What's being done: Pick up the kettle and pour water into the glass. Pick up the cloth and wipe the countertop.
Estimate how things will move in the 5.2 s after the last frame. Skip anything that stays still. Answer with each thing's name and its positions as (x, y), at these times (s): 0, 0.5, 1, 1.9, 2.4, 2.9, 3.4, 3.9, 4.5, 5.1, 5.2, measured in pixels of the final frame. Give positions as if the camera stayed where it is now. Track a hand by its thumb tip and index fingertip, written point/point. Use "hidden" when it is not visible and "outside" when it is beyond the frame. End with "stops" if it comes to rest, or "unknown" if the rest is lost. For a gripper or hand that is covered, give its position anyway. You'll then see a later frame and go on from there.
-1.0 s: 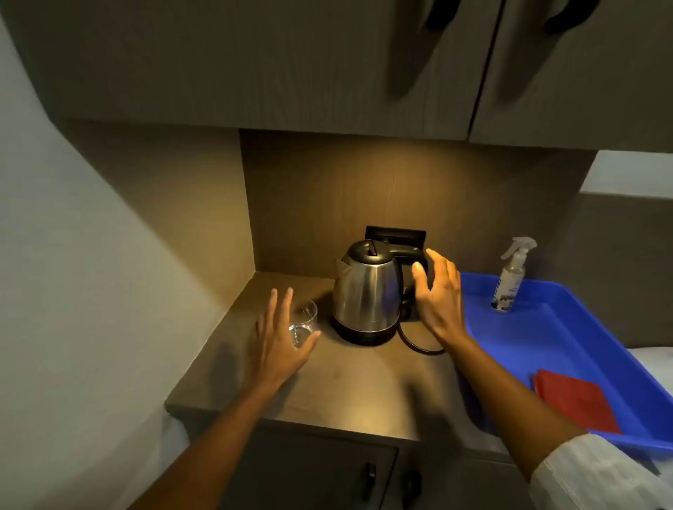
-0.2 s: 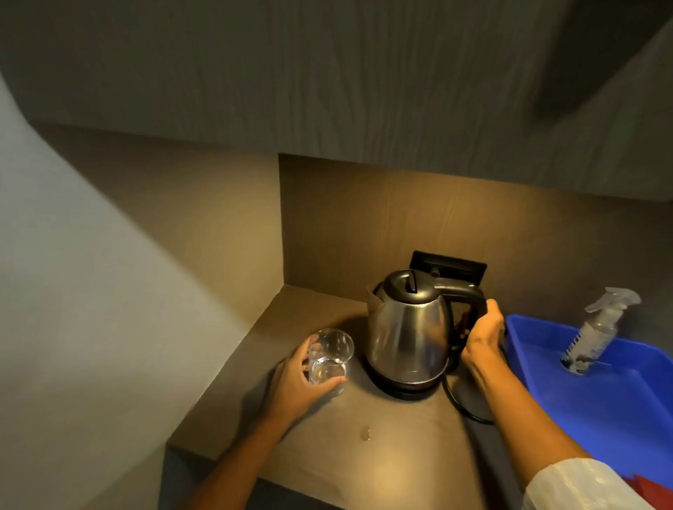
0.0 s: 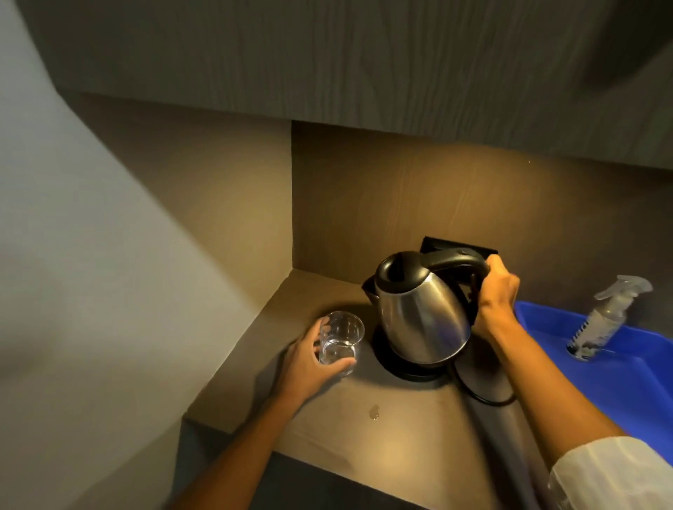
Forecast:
stainless steel kettle: (423, 312) (419, 308) (410, 297) (412, 298) (414, 298) (440, 309) (412, 316) stops
folded red cloth: outside outside outside outside outside outside outside outside outside (663, 400) (598, 380)
left hand: (356, 362)/(325, 317) (355, 363)/(325, 318) (354, 360)/(323, 314) (357, 364)/(331, 316) (357, 363)/(333, 317) (356, 362)/(326, 318) (352, 362)/(330, 318) (414, 379)/(416, 357) (635, 502)/(628, 459) (596, 404)/(573, 401) (564, 398)/(553, 400)
right hand: (486, 262)/(475, 279) (446, 226)/(456, 257) (412, 215)/(424, 248) unknown

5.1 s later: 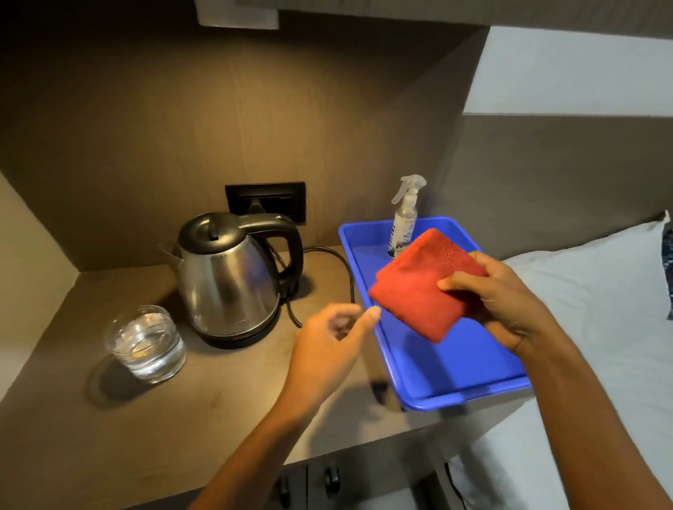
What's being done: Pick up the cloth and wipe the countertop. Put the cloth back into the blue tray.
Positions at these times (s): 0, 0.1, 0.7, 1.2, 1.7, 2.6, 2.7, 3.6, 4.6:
clear drinking glass: (147, 345) (147, 345) (147, 345) (147, 345) (145, 344) (44, 370) (27, 383) (129, 354) (125, 366)
folded red cloth: (427, 284) (346, 299) outside (54, 473) (120, 423) (103, 372) (100, 355) (112, 436) (273, 346)
left hand: (383, 310)/(372, 311) (350, 321)/(356, 319) (197, 404)/(208, 373) (155, 409)/(123, 377) (166, 360)/(103, 330) (76, 388)/(19, 353) (58, 400)/outside (155, 377)/(100, 342) (330, 348)/(307, 302)
right hand: (437, 285)/(444, 268) (388, 296)/(387, 286) (216, 401)/(242, 359) (234, 369)/(244, 339) (165, 416)/(194, 378) (126, 386)/(144, 344) (123, 363)/(146, 325) (225, 376)/(243, 340) (360, 325)/(379, 303)

